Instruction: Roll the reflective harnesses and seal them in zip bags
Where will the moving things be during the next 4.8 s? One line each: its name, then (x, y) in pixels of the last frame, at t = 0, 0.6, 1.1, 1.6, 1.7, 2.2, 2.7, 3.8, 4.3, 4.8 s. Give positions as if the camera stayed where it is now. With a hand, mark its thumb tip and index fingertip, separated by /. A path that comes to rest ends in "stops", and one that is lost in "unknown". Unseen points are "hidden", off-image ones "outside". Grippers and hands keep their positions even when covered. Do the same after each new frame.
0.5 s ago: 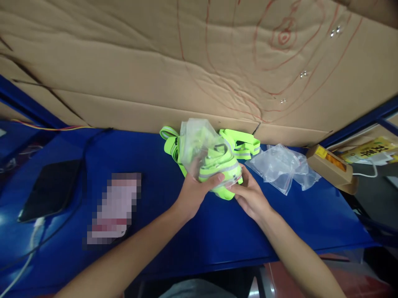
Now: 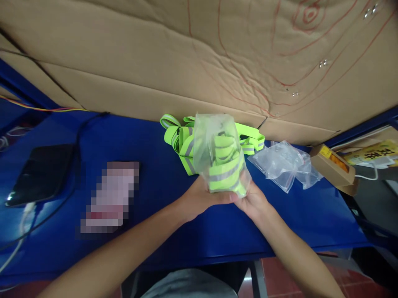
rolled neon green reflective harness: (224, 164) (213, 147) (214, 164) (219, 167) (217, 163) (226, 187) (223, 197) (203, 203) (205, 202) (207, 206)
clear zip bag: (220, 154) (212, 135) (216, 159) (220, 163) (216, 160) (225, 187) (219, 192) (205, 196) (206, 196) (209, 198)
left hand: (241, 195)/(239, 169) (233, 180)/(201, 139) (220, 188)/(210, 165) (209, 195)/(208, 162) (208, 192)/(202, 160) (215, 218)/(220, 188) (221, 206)/(218, 190) (194, 169)/(202, 171) (191, 170)/(200, 171) (197, 177)/(205, 177)
right hand: (236, 171)/(224, 165) (236, 179)/(239, 154) (224, 179)/(225, 158) (230, 180)/(231, 154) (225, 196)/(250, 148) (255, 189)/(248, 179) (243, 220)/(233, 165) (231, 184)/(233, 185) (235, 181)/(239, 186) (231, 188)/(235, 189)

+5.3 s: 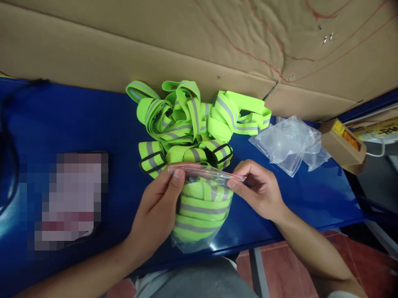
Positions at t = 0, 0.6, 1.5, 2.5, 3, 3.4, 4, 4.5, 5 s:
rolled neon green reflective harness: (200, 211) (205, 214) (206, 220) (206, 224) (206, 230) (209, 234) (205, 235) (212, 236) (228, 217)
clear zip bag: (201, 208) (205, 210) (206, 217) (206, 221) (206, 227) (208, 233) (204, 234) (211, 236) (227, 219)
left hand: (184, 169)/(197, 168) (182, 172)/(198, 171) (208, 185)/(212, 181) (206, 185)/(212, 187) (213, 188)/(219, 184) (208, 190)/(218, 177) (212, 190)/(217, 189) (210, 187)/(217, 197) (227, 221)/(220, 182)
right hand: (228, 183)/(233, 184) (231, 184)/(240, 191) (223, 190)/(222, 190) (225, 192)/(230, 197) (222, 194)/(222, 195) (221, 197)/(224, 200) (215, 197)/(218, 198) (222, 191)/(239, 202) (247, 182)/(249, 191)

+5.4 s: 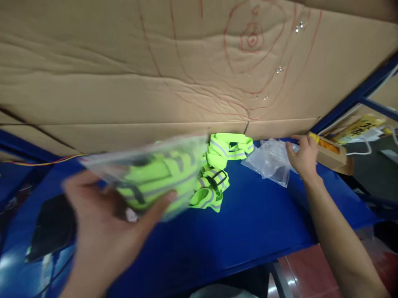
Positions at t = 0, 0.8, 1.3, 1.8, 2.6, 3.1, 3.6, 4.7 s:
rolled neon green reflective harness: (163, 178) (121, 172) stops
clear zip bag: (155, 175) (122, 171) stops
neon green reflective harness with black buckle: (210, 189) (210, 189) (186, 201) (194, 189) (200, 213) (196, 218) (197, 215) (190, 239)
left hand: (172, 191)/(117, 172) (159, 183)/(160, 168) (191, 184)/(191, 176) (179, 183)/(177, 171) (207, 217)/(209, 206) (203, 218)/(209, 203) (202, 210)/(209, 203) (196, 214)/(202, 211)
right hand: (287, 144)/(291, 138) (280, 150)/(284, 144) (211, 218)/(210, 176) (234, 178)/(230, 187) (226, 187)/(216, 197) (224, 195)/(211, 197) (233, 209)/(225, 209) (207, 225)/(204, 197)

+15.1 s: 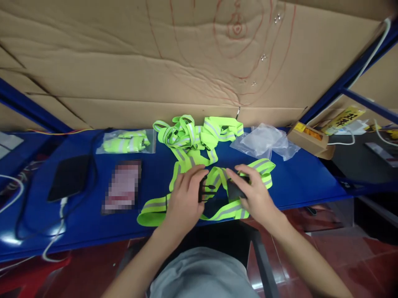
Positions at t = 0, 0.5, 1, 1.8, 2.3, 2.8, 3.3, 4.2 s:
neon green reflective harness with black buckle: (215, 196) (211, 192) (207, 177) (193, 174) (189, 162) (198, 175) (197, 179) (198, 180)
left hand: (192, 192)/(207, 172) (194, 190)/(208, 169) (207, 178)/(197, 137) (184, 148)/(190, 168) (176, 150)/(172, 179) (201, 161)/(197, 174) (203, 165)/(203, 156) (200, 165)/(207, 164)
right hand: (246, 188)/(229, 168) (229, 183)/(215, 163) (224, 160)/(211, 131) (218, 166)/(205, 166) unknown

